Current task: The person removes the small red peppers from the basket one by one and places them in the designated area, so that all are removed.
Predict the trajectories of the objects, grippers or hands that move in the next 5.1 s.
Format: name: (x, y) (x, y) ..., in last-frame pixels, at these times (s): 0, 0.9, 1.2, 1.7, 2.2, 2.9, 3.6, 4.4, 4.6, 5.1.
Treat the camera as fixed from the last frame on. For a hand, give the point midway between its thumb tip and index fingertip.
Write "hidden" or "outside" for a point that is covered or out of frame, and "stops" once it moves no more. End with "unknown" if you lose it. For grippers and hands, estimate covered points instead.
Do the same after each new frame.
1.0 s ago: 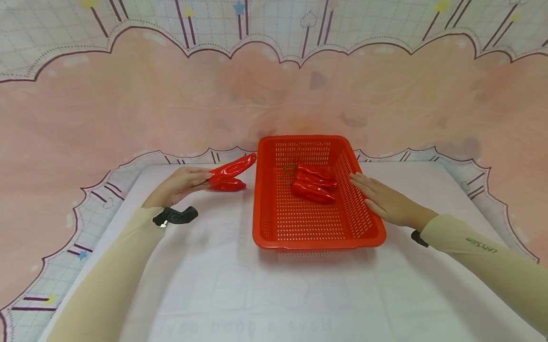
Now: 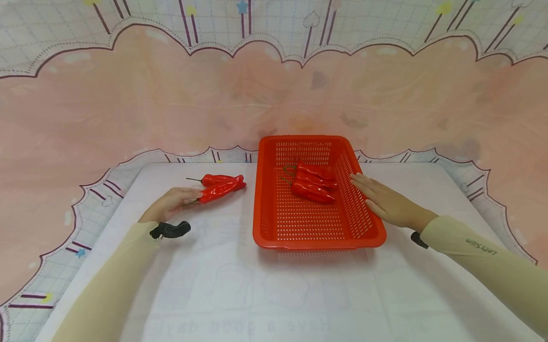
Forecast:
left hand: (199, 194) (200, 195) (201, 195) (199, 194) (198, 193) (193, 193) (182, 186) (183, 180) (187, 179) (201, 172)

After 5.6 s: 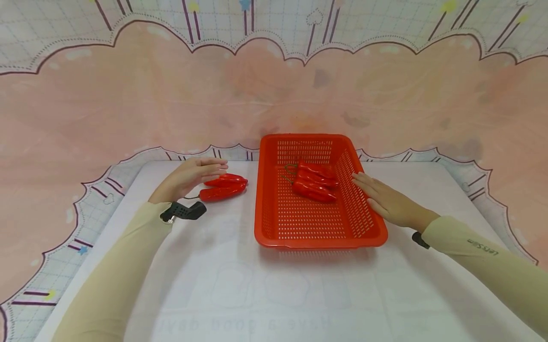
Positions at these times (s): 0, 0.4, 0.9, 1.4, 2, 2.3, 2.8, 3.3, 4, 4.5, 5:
left hand: (219, 165) (239, 157) (259, 155) (282, 159) (298, 165) (301, 169) (300, 174) (299, 172) (300, 178) (304, 186) (298, 192)

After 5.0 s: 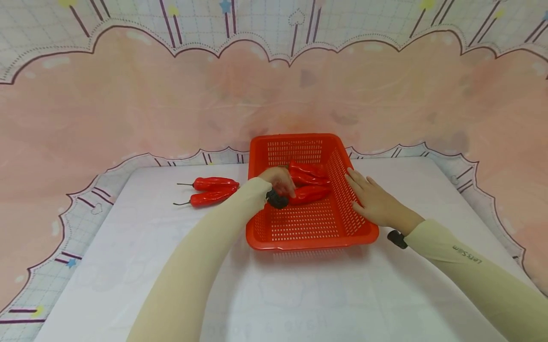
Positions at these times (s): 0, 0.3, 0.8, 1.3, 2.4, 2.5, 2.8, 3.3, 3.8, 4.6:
small red pepper: (308, 194) (308, 194) (309, 192) (310, 182) (309, 167) (308, 167) (305, 162) (295, 157) (272, 158) (225, 171)
left hand: (290, 192) (289, 194) (290, 188) (289, 181) (284, 170) (284, 170) (279, 166) (267, 163) (245, 163) (201, 178)

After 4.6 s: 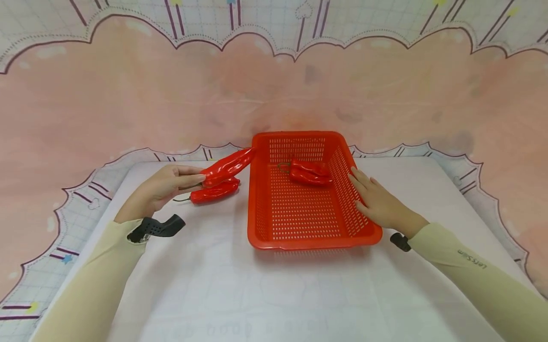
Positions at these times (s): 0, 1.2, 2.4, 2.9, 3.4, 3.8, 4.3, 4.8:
small red pepper: (227, 168) (207, 207) (215, 207) (220, 208) (222, 212) stops
left hand: (202, 175) (181, 214) (190, 213) (193, 211) (194, 210) (193, 209) (182, 202) (172, 188)

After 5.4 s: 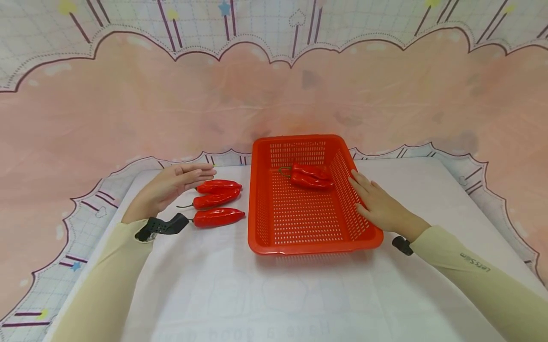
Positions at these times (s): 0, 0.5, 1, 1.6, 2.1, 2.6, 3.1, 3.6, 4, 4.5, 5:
left hand: (203, 170) (220, 172) (236, 168) (265, 160) (281, 161) (290, 163) (296, 165) (301, 166) stops

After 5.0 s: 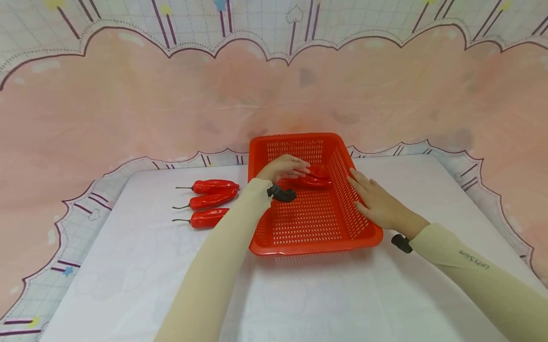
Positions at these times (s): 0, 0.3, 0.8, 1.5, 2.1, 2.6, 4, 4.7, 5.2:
small red pepper: (311, 181) (311, 181) (311, 181) (311, 181) (309, 183) (309, 187) (312, 192) stops
left hand: (302, 166) (301, 165) (297, 163) (296, 163) (296, 167) (299, 178) (301, 193) stops

